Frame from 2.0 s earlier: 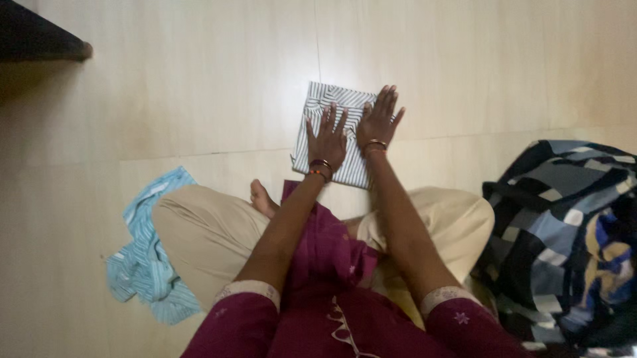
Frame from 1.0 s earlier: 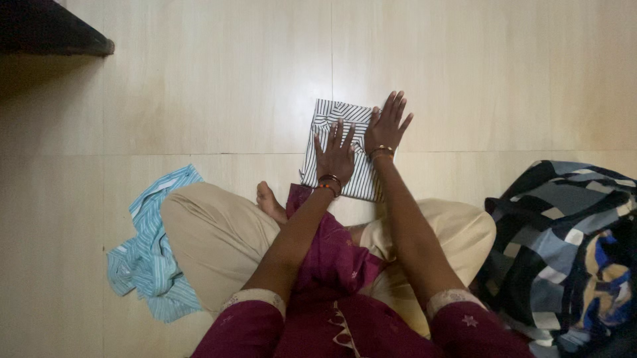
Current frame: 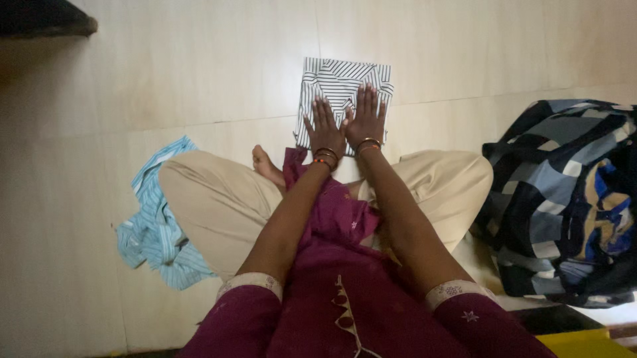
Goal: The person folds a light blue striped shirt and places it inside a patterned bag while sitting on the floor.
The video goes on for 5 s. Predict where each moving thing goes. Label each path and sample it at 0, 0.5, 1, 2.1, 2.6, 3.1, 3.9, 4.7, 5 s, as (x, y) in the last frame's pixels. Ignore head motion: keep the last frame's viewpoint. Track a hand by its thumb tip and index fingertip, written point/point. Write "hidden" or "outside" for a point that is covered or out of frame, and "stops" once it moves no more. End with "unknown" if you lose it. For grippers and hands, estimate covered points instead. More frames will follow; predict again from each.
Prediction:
black-and-white striped folded garment: (343, 106) (343, 106) (343, 106) (363, 138) (509, 237) (557, 272) (541, 258) (512, 248) outside
left hand: (345, 119)/(323, 100) (352, 95)/(321, 67) (340, 91)/(307, 72) (338, 132)/(338, 104) (486, 225)/(492, 185) (547, 268)/(578, 248) (536, 287)/(560, 255) (501, 284)/(511, 255) (466, 328)/(476, 320)
right hand: (348, 114)/(364, 88) (349, 105)/(364, 82) (349, 105)/(364, 84) (375, 136)/(388, 127) (499, 247)/(529, 236) (536, 299)/(545, 303) (600, 273)/(610, 259) (525, 246)/(560, 249) (507, 225)/(534, 225)

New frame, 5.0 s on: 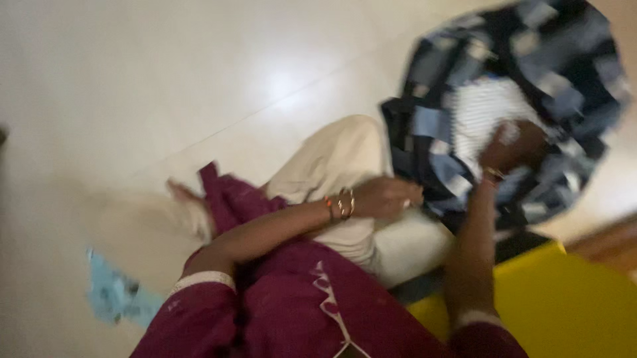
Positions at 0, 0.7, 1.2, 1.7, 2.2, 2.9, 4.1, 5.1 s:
light blue striped shirt: (117, 293) (117, 293) (61, 172) outside (308, 83) (329, 14) outside outside
left hand: (408, 206)/(420, 201) (199, 129)/(206, 120) (156, 156)/(130, 139) (69, 14)/outside (306, 70)/(312, 38) (235, 33)/(215, 16) (271, 49)/(285, 9) (273, 51)/(282, 28)
right hand: (483, 126)/(511, 130) (380, 92)/(381, 70) (173, 224)/(166, 226) (211, 155)/(209, 111) (384, 51)/(401, 25) (428, 48)/(465, 29) (343, 79)/(365, 32) (374, 57)/(389, 16)

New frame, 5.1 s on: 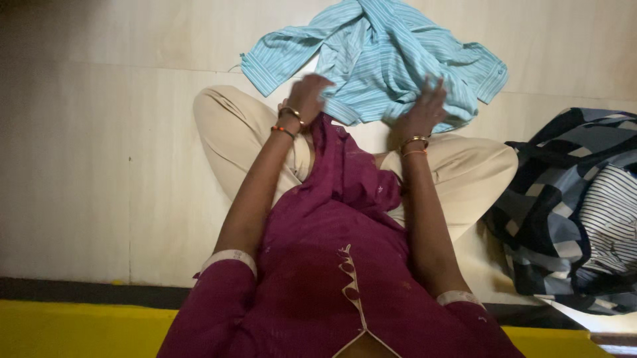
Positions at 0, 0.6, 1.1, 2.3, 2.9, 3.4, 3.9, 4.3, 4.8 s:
light blue striped shirt: (378, 65) (367, 85) (395, 77) (376, 84) (380, 85) (384, 82) (382, 73) stops
left hand: (322, 102)/(333, 84) (314, 75)/(304, 73) (298, 13)/(290, 10) (312, 99)/(306, 91) (280, 68)/(278, 66) (292, 83)/(290, 81) (312, 66)/(306, 64) (313, 68)/(308, 59) (324, 70)/(320, 65)
right hand: (409, 109)/(425, 78) (441, 108)/(443, 96) (550, 75)/(561, 68) (441, 118)/(436, 113) (498, 114)/(508, 100) (579, 92)/(590, 85) (375, 79)/(378, 67) (342, 104)/(346, 83) (336, 100)/(339, 85)

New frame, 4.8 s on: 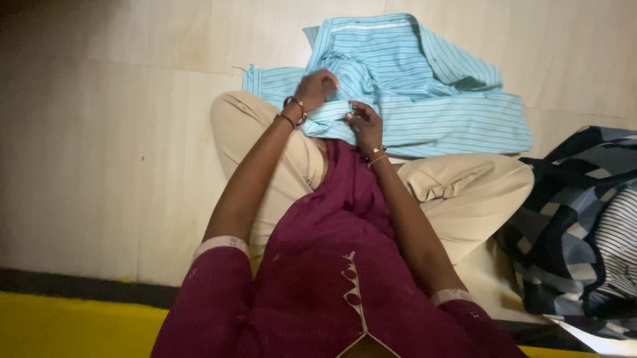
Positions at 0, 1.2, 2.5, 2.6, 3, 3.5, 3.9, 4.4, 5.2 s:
light blue striped shirt: (396, 89) (413, 102) (417, 95) (418, 93) (416, 95) (416, 91) (419, 88) (415, 93) (409, 90)
left hand: (336, 86)/(332, 82) (353, 113)/(351, 109) (347, 95)/(341, 92) (348, 100)/(342, 96) (342, 99)/(336, 95) (338, 101)/(331, 99) (339, 103)/(333, 102) stops
right hand: (346, 115)/(350, 101) (355, 121)/(360, 119) (342, 120)/(344, 112) (339, 121)/(342, 110) (337, 120)/(341, 116) (337, 119)/(339, 113) (342, 109)/(346, 104) (346, 114)/(350, 107) (343, 113)/(349, 109)

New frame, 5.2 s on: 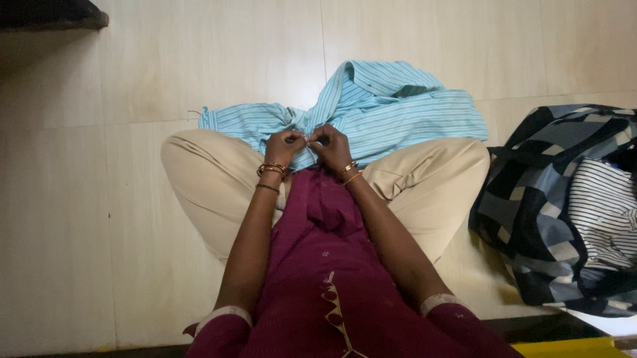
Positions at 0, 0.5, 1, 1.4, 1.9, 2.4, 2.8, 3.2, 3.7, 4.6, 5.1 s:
right hand: (309, 144)/(314, 139) (310, 143)/(312, 130) (310, 141)/(310, 133) (308, 145)/(308, 136) (308, 145)/(310, 138) (313, 140)/(309, 131) (310, 136)/(312, 130) (311, 138)/(311, 134) (312, 136)/(312, 132) (306, 139)/(304, 131) (305, 141)/(307, 136)

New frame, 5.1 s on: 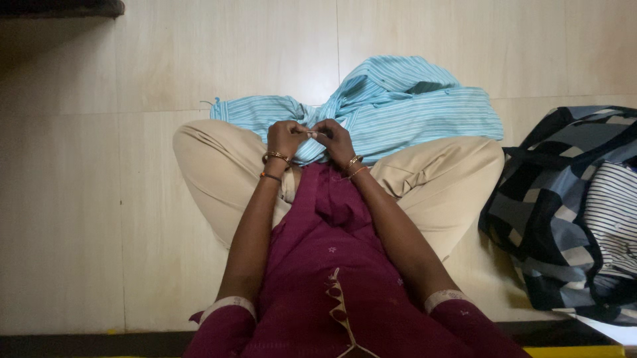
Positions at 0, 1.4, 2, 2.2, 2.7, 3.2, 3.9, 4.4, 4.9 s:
left hand: (310, 134)/(305, 130) (313, 133)/(308, 131) (309, 135)/(307, 131) (302, 123)/(299, 121) (297, 101)/(293, 107) (314, 135)/(311, 122) (302, 100)/(294, 97) (307, 103)/(297, 103) (319, 112)/(311, 113)
right hand: (313, 135)/(316, 131) (316, 138)/(319, 132) (313, 138)/(317, 130) (315, 135)/(323, 121) (339, 127)/(340, 119) (343, 127)/(342, 112) (344, 106)/(350, 94) (317, 121)/(319, 115) (321, 125)/(326, 121)

